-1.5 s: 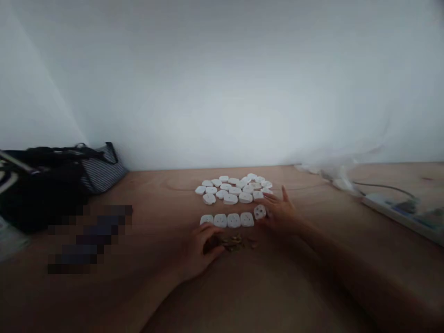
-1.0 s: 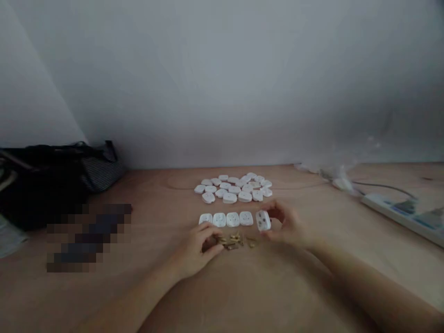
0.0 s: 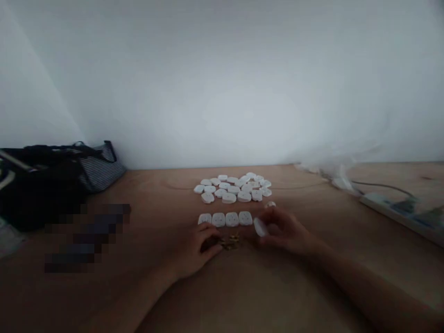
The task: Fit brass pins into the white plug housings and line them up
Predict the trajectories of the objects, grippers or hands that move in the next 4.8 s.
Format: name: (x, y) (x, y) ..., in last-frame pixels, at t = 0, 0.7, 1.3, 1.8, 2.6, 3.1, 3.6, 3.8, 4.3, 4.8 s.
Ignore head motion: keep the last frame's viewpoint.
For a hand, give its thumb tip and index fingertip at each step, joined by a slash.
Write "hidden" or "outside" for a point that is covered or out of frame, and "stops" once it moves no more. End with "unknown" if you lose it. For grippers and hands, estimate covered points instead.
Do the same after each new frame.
white plug housing: (205, 219) (205, 219) (205, 219) (205, 219) (205, 219) (205, 219) (205, 219) (203, 221) (232, 240) (240, 239)
white plug housing: (260, 227) (258, 216) stops
white plug housing: (271, 205) (271, 205) (276, 209) (267, 227) (270, 213) stops
left hand: (221, 246)/(224, 241) (221, 246)/(224, 241) (221, 246)/(224, 241) (220, 246)/(224, 241) (220, 246)/(225, 235) (230, 283)/(236, 238) (215, 235)/(220, 222) (208, 228)/(210, 211) (234, 258)/(229, 220) (234, 253)/(232, 227)
right hand: (262, 240)/(261, 224) (261, 222)/(258, 204) (272, 218)/(272, 205) (272, 241)/(262, 220) (272, 219)/(269, 206) (261, 284)/(243, 237) (259, 279)/(243, 235) (257, 269)/(243, 234) (242, 261)/(237, 230) (242, 254)/(237, 231)

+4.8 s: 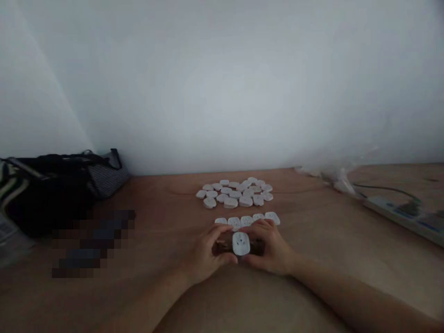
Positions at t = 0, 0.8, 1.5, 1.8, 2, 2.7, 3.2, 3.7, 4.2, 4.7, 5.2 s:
brass pin: hidden (230, 241) (235, 247) (236, 245) (238, 246) (239, 247) (238, 252) (237, 250) (236, 248) (230, 245) (232, 249)
brass pin: hidden hidden hidden hidden hidden (226, 237) (237, 243) (239, 245) (239, 243) (232, 240) (234, 243)
left hand: (236, 257)/(234, 232) (226, 240)/(228, 242) (236, 247)/(233, 245) (236, 244)/(239, 238) (236, 242)/(238, 237) (221, 235)/(224, 237) (234, 245)/(238, 245) (237, 248)/(242, 246) (240, 264)/(237, 233) (238, 261)/(235, 234) (240, 265)/(238, 237)
right hand: (244, 259)/(238, 235) (246, 259)/(241, 236) (242, 267)/(239, 239) (244, 264)/(238, 236) (244, 262)/(239, 236) (244, 264)/(240, 238) (244, 273)/(237, 241) (243, 274)/(236, 243) (243, 268)/(239, 238) (255, 259)/(256, 246) (253, 251)/(254, 247)

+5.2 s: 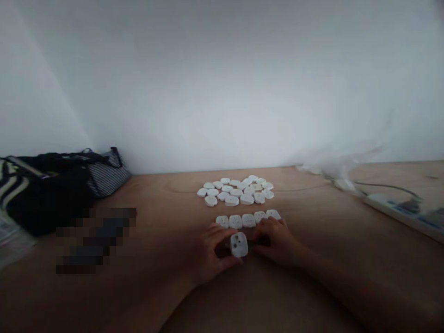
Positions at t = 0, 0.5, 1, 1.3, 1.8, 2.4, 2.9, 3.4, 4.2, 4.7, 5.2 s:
white plug housing: (239, 244) (240, 244) (241, 244) (242, 246) (239, 242) (237, 243) (204, 223) stops
white plug housing: (222, 221) (222, 221) (222, 221) (222, 221) (222, 221) (222, 221) (222, 221) (222, 221) (242, 248) (247, 239) (245, 242)
left hand: (243, 261)/(240, 234) (244, 262)/(241, 235) (247, 263)/(243, 236) (249, 265)/(244, 237) (246, 259)/(240, 232) (238, 251)/(240, 227) (206, 233)/(209, 217) (219, 234)/(222, 211) (243, 265)/(240, 238) (225, 254)/(223, 248) (227, 243)/(227, 248)
right hand: (255, 247)/(256, 244) (253, 240)/(249, 235) (247, 243)/(253, 244) (244, 245)/(251, 248) (250, 240)/(243, 229) (243, 243)/(240, 236) (250, 238)/(248, 235) (252, 239)/(251, 233) (245, 270)/(239, 236) (252, 252)/(250, 232) (250, 258)/(246, 235)

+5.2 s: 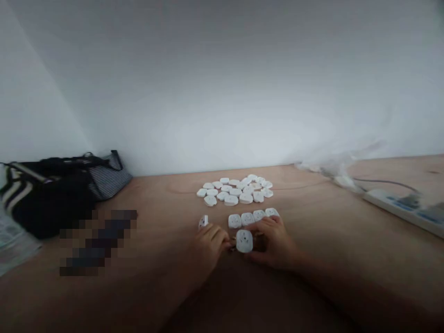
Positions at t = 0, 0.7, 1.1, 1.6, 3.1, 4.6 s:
brass pin: (232, 242) (237, 243) (238, 247) (234, 239) (238, 245) (246, 244)
left hand: (227, 241)/(226, 246) (235, 242)/(233, 247) (245, 253)/(239, 232) (240, 252)/(237, 229) (247, 258)/(242, 235) (227, 237)/(228, 241)
right hand: (250, 256)/(245, 233) (250, 256)/(244, 237) (246, 261)/(240, 236) (251, 252)/(249, 237) (252, 241)/(247, 245) (253, 260)/(245, 235)

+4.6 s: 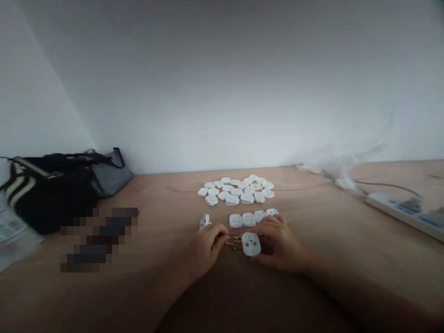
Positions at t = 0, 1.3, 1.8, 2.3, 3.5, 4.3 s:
white plug housing: (251, 244) (251, 248) (245, 224) hidden (218, 220) (218, 220)
white plug housing: (236, 220) (236, 220) (236, 220) hidden (248, 242) (248, 248)
left hand: (228, 236)/(229, 240) (247, 250)/(251, 243) (213, 233)/(210, 206) (208, 231)/(207, 207) (236, 244)/(241, 245) (239, 254)/(246, 251)
right hand: (255, 260)/(246, 235) (250, 269)/(244, 238) (246, 237)/(241, 218) unknown

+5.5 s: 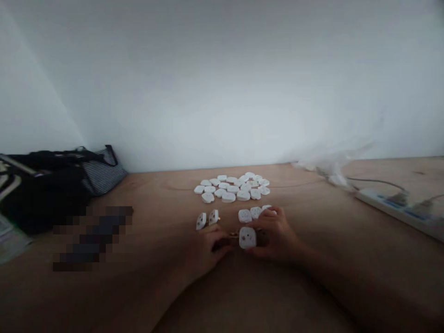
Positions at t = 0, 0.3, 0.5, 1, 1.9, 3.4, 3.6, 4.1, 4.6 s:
white plug housing: (248, 238) (247, 240) (245, 245) (244, 248) (243, 245) (239, 240) (239, 240) (239, 240) (244, 246)
brass pin: (243, 239) (243, 240) (241, 245) (240, 249) (239, 246) (235, 242) (235, 242) (235, 242) (240, 247)
brass pin: hidden (229, 233) (234, 233) (240, 239) (241, 240) (236, 237) (236, 236) (236, 235) (242, 241)
brass pin: hidden hidden hidden hidden hidden (249, 232) (246, 234) (244, 239) (246, 246)
left hand: (230, 247)/(232, 244) (225, 231)/(228, 235) (229, 233)/(232, 233) (237, 242)/(243, 238) (246, 271)/(242, 232) (241, 254)/(240, 231) (242, 254)/(240, 231) (243, 252)/(239, 232) (250, 259)/(245, 235)
right hand: (249, 253)/(246, 231) (249, 256)/(243, 232) (248, 263)/(240, 237) (247, 268)/(239, 241) (246, 267)/(239, 235) (253, 227)/(247, 225) (249, 231)/(247, 234) (246, 236)/(251, 245) (244, 254)/(244, 224)

